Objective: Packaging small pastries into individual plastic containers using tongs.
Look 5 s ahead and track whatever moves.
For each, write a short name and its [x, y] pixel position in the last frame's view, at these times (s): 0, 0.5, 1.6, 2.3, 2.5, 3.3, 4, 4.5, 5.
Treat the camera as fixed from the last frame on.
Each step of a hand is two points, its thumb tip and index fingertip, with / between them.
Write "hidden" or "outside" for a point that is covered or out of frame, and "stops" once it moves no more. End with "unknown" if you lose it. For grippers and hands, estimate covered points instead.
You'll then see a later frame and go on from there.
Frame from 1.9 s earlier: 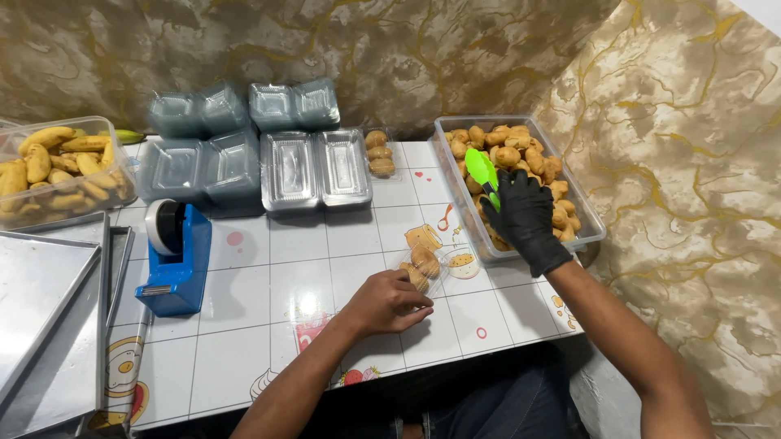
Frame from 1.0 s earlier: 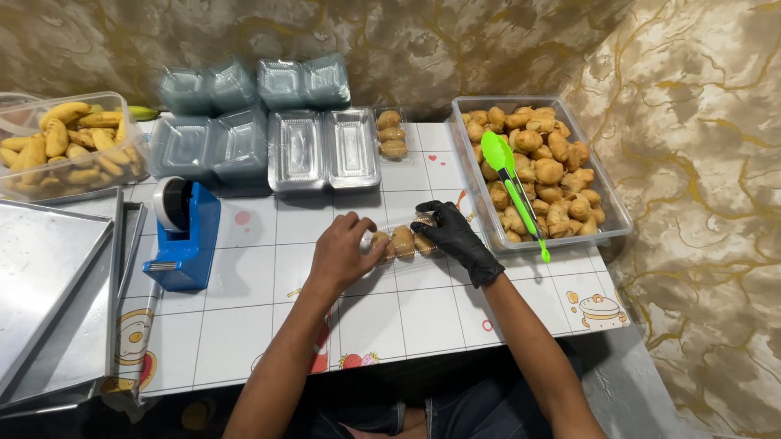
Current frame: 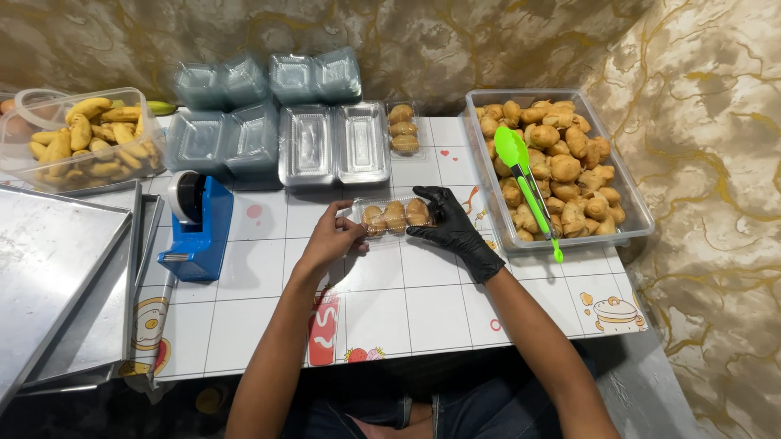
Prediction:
left hand: [365, 227]/[351, 206] [359, 232]/[348, 203] [357, 233]/[343, 211] [356, 235]/[349, 213] [357, 235]/[349, 214] [357, 239]/[346, 209] [178, 230]/[162, 229] [170, 243]/[173, 243] [166, 264]/[172, 267]
right hand: [407, 234]/[414, 189] [406, 231]/[413, 187] [407, 234]/[414, 189] [418, 231]/[420, 190] [419, 232]/[421, 191] [406, 232]/[402, 204] stops

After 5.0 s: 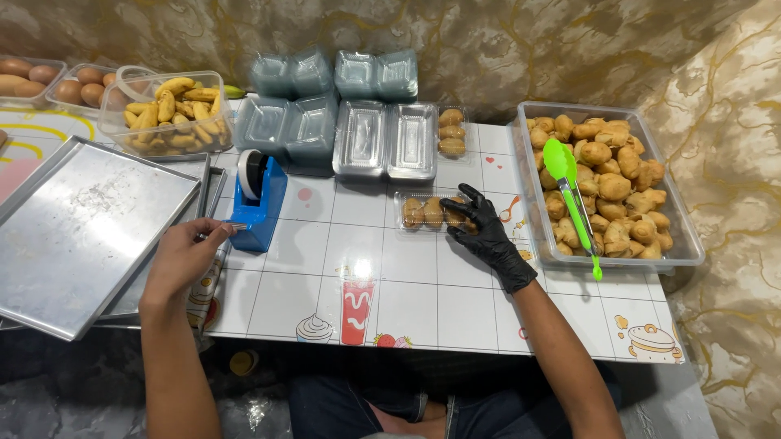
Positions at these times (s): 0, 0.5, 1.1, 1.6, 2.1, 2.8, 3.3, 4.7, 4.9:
strip of clear tape: [236, 227] [239, 247] [302, 246] [439, 205] [450, 208] [445, 210] [447, 212] [442, 221] [442, 221]
left hand: [225, 227]/[229, 231] [233, 241]/[242, 241] [301, 242]/[309, 239] [432, 203]/[442, 204] [417, 215]/[442, 211] [419, 221]/[441, 210] [421, 223]/[443, 207] [423, 225]/[434, 216] [425, 228]/[437, 221]
right hand: [448, 229]/[445, 200] [447, 228]/[445, 200] [446, 229]/[444, 200] [450, 221]/[448, 194] [456, 216]/[455, 199] [445, 218]/[448, 209] [450, 219]/[454, 218] [442, 231]/[440, 227] [440, 230]/[439, 227]

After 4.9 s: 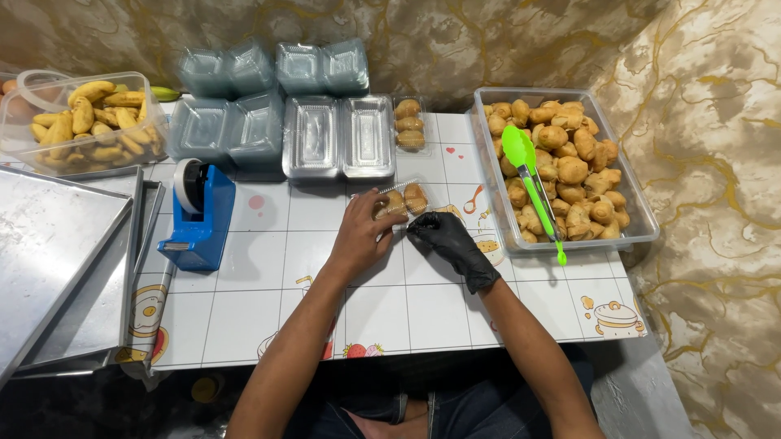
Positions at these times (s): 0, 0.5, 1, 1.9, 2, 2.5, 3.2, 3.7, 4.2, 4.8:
right hand: [407, 231]/[406, 228] [418, 227]/[422, 235] [409, 231]/[419, 227] [415, 227]/[420, 223] [416, 225]/[423, 223] [412, 222]/[421, 223] [408, 216]/[422, 219] [409, 224]/[424, 225] [408, 232]/[411, 227] [408, 227]/[411, 230]

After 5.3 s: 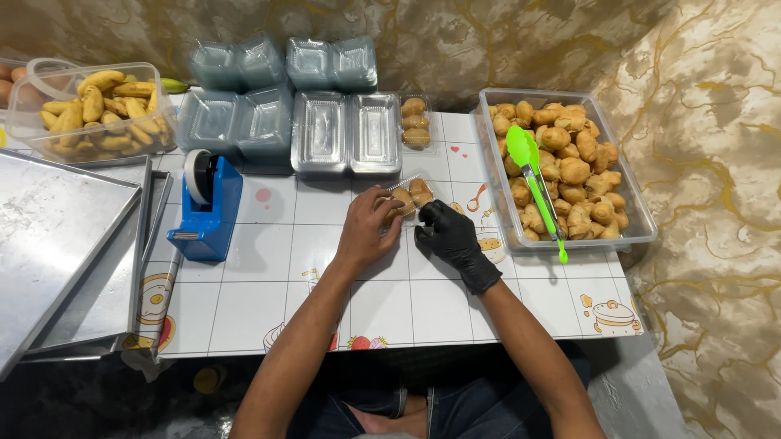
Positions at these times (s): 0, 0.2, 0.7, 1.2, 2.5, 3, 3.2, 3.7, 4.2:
clear plastic container with three pastries: [402, 200] [402, 202] [409, 210] [420, 216] [416, 113] stops
left hand: [400, 219]/[401, 208] [382, 203]/[378, 191] [393, 217]/[382, 200] [412, 229]/[397, 211] [400, 218]/[399, 207] [400, 221]/[403, 215] [400, 221]/[402, 217] [401, 222]/[404, 219] [403, 224]/[407, 221]
right hand: [415, 229]/[423, 220] [428, 223]/[430, 227] [432, 218]/[427, 220] [429, 217]/[438, 215] [454, 113]/[448, 117] [436, 121]/[434, 125] [434, 124]/[432, 129] [434, 120]/[433, 129] [457, 113]/[449, 104]

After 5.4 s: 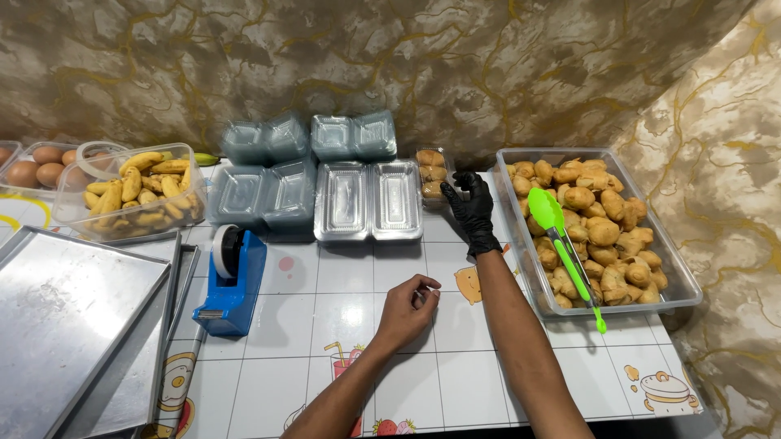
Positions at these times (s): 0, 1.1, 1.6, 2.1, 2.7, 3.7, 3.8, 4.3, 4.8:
left hand: [434, 295]/[438, 289] [432, 291]/[435, 287] [428, 286]/[431, 284] [429, 284]/[432, 283] [409, 258]/[409, 251] [347, 243]/[356, 230] [346, 243]/[357, 228] [343, 236]/[349, 222] [385, 258]/[390, 255]
right hand: [440, 185]/[455, 175] [463, 175]/[468, 167] [482, 184]/[478, 195] [458, 230]/[458, 243] [444, 235]/[449, 249] [443, 244]/[448, 253] [442, 244]/[448, 253] [443, 243]/[449, 253] [467, 247]/[450, 241]

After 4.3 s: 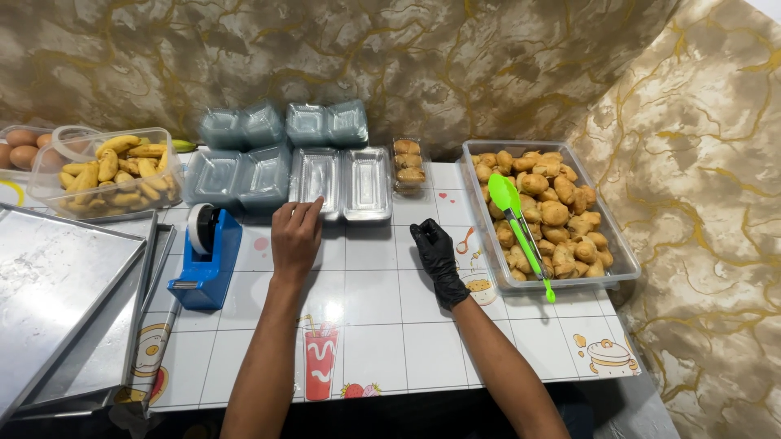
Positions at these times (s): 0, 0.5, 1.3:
empty clear plastic clamshell container: [340, 183] [346, 192] [428, 197]
left hand: [315, 214]/[321, 200] [353, 230]/[357, 228] [376, 241]/[340, 211]
right hand: [412, 226]/[418, 236] [431, 225]/[416, 220] [432, 223]/[435, 223]

